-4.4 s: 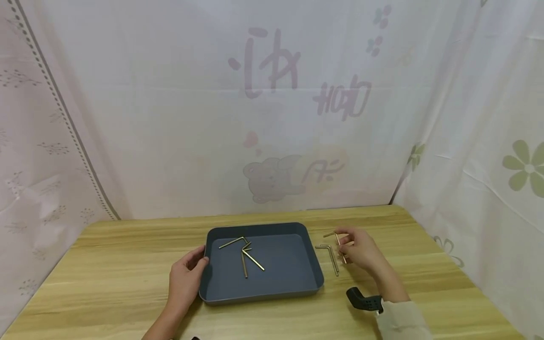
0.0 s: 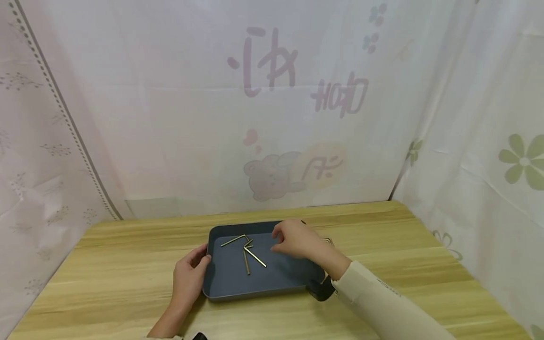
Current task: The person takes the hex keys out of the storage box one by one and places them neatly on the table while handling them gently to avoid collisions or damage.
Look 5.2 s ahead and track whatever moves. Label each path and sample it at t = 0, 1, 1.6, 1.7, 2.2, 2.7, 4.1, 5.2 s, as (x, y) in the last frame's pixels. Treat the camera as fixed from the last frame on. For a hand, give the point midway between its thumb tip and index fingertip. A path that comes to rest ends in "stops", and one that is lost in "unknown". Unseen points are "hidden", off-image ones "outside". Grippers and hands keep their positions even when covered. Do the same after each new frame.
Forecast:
brass hex key: (254, 256) (254, 256) (255, 252) (256, 252) (254, 251) (266, 243) (309, 236) (338, 237)
right hand: (281, 246) (261, 252) (263, 249) (262, 249) (261, 249) (271, 239) (315, 230) (346, 234)

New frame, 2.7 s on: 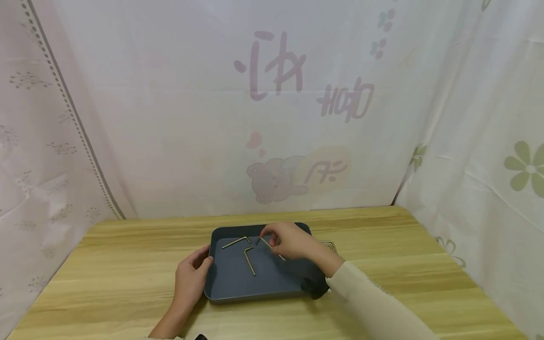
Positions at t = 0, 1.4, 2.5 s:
brass hex key: (269, 246) (313, 239) (341, 241)
right hand: (275, 242) (318, 233) (349, 238)

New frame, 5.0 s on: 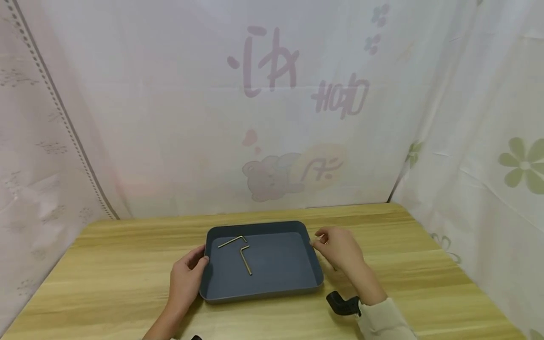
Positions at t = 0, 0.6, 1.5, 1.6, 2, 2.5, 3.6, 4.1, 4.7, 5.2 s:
brass hex key: (245, 260) (245, 260) (245, 260) (245, 260) (244, 258) (242, 255) (250, 243) (276, 243) (311, 232) (327, 225)
right hand: (322, 240) (290, 250) (258, 256) (256, 255) (253, 253) (250, 253) (258, 243) (283, 243) (317, 228) (334, 222)

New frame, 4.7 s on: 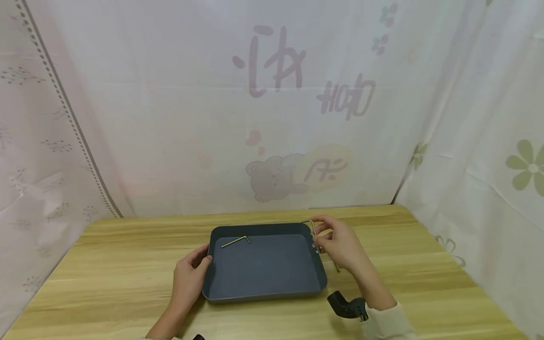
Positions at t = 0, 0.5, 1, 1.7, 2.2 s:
brass hex key: (314, 233) (331, 226) (343, 235) (339, 240) hidden
right hand: (321, 229) (338, 223) (349, 230) (349, 239) unknown

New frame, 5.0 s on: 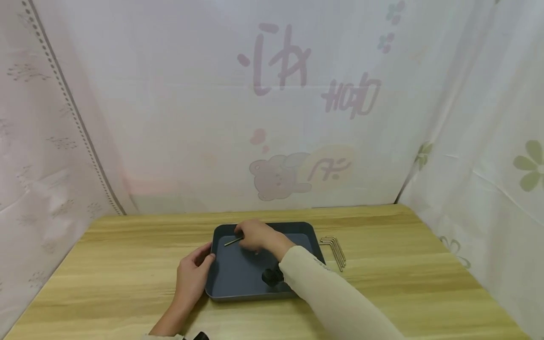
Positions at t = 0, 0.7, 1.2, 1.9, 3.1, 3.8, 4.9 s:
brass hex key: (238, 239) (248, 249) (250, 248) (245, 251) (294, 237) (325, 235) (345, 241)
right hand: (247, 238) (256, 247) (259, 244) (255, 251) (302, 239) (331, 234) (352, 239)

